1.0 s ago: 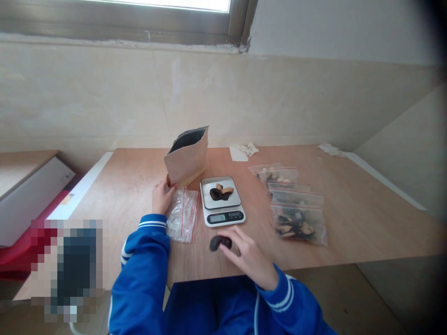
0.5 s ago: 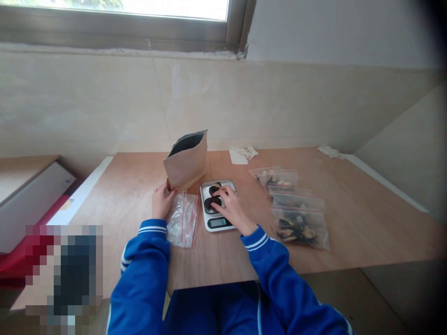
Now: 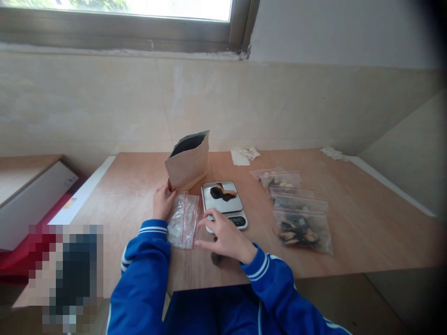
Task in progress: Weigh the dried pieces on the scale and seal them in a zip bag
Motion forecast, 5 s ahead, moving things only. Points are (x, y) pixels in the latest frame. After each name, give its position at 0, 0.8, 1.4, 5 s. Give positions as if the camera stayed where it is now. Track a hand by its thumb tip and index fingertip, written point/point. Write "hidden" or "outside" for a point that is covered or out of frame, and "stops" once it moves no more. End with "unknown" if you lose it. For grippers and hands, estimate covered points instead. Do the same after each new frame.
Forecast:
right hand: (198, 240)/(200, 227) (205, 183)/(208, 195) (235, 198)/(234, 187) (235, 206)/(231, 206)

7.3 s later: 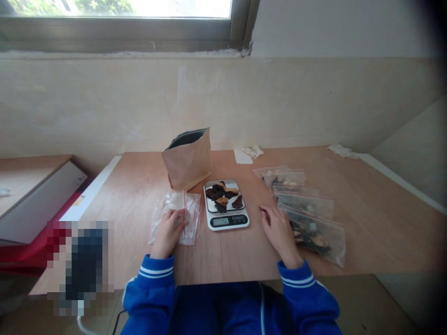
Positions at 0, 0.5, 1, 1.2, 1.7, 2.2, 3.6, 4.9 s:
clear zip bag with red seal: (182, 217) (200, 212) (195, 211) (194, 208) (192, 199) (194, 203) hidden hidden
dark wedge-shaped dried piece: (237, 202) (237, 202) (237, 202) (237, 202) (237, 203) (214, 185) hidden hidden
bunch of brown and tan dried pieces: (224, 195) (224, 195) (224, 195) (224, 195) (224, 195) (224, 195) (215, 187) (224, 186)
left hand: (185, 220)/(186, 213) (201, 220)/(197, 202) (183, 220)/(186, 210) (171, 216)/(172, 211) (175, 200)/(175, 203) (181, 205)/(180, 206) unknown
right hand: (265, 213)/(259, 207) (204, 220)/(200, 217) (214, 210)/(214, 219) (223, 205)/(224, 216) (237, 205)/(234, 199) (210, 187)/(211, 182) (215, 188)/(212, 183) (194, 190)/(192, 184)

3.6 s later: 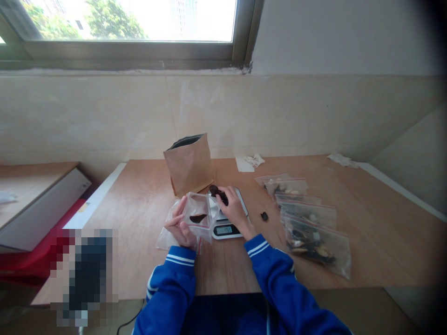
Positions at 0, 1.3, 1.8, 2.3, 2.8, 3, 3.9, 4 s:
bunch of brown and tan dried pieces: (219, 195) (228, 194) (219, 198) (219, 193) (203, 203) (195, 208) stops
right hand: (219, 196)/(216, 191) (200, 198)/(198, 192) (213, 201)/(212, 193) (219, 187)/(214, 185) (199, 195)/(192, 190) (221, 187)/(213, 183) (222, 195)/(215, 192) (224, 204)/(221, 198)

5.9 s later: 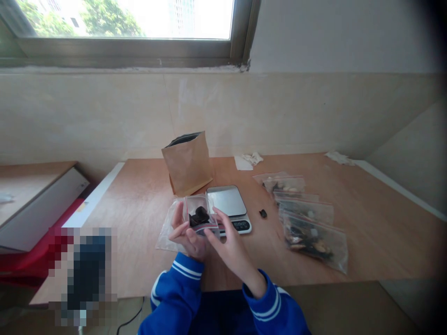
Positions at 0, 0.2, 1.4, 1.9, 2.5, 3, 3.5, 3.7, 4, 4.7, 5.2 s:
clear zip bag with red seal: (200, 216) (205, 224) (225, 235) (227, 237) (226, 236) (229, 237) (228, 239) (228, 240) (228, 243) (228, 246) (228, 249)
bunch of brown and tan dried pieces: (200, 217) (207, 228) (226, 237) (227, 240) (227, 239) (229, 241) (228, 241) (229, 242) (229, 245) (229, 248) (228, 253)
right hand: (207, 232)/(213, 210) (223, 222)/(212, 219) (252, 220)/(242, 222) (253, 220)/(244, 223) (245, 222)/(243, 222) (244, 224)/(242, 218) (240, 225)/(237, 224) (241, 226)/(238, 225) (237, 230)/(233, 225) (233, 234)/(230, 233) (228, 237)/(227, 241)

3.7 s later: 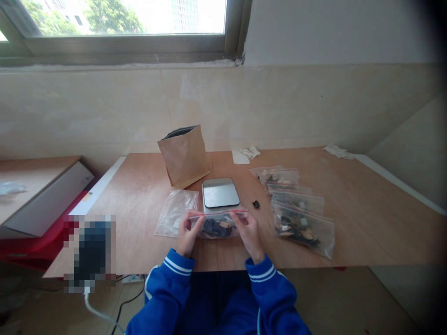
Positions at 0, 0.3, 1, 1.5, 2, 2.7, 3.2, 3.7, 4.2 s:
brown paper pouch: (184, 157) (184, 157) (184, 157) (184, 157) (184, 157) (184, 157) (184, 157) (183, 159) (196, 185)
clear zip bag with red seal: (217, 224) (216, 226) (217, 230) (215, 231) (216, 223) (236, 189) (242, 181) (247, 176) (247, 176)
small dark dried piece: (256, 204) (256, 204) (256, 204) (256, 204) (256, 204) (256, 204) (256, 204) (256, 206) (211, 181)
bunch of brown and tan dried pieces: (217, 226) (217, 228) (217, 231) (215, 235) (217, 227) (240, 195) (244, 185) (247, 178) (247, 178)
left hand: (204, 217)/(203, 217) (207, 219)/(207, 220) (212, 226)/(210, 222) (212, 223)/(211, 224) (212, 216)/(211, 215) (190, 195)/(199, 187) (174, 180)/(147, 171) (181, 182)/(177, 179) (180, 191)/(179, 182)
right hand: (232, 214)/(230, 213) (227, 217)/(224, 213) (224, 220)/(222, 220) (218, 223)/(218, 227) (220, 214)/(218, 217) (270, 175)/(257, 180) unknown

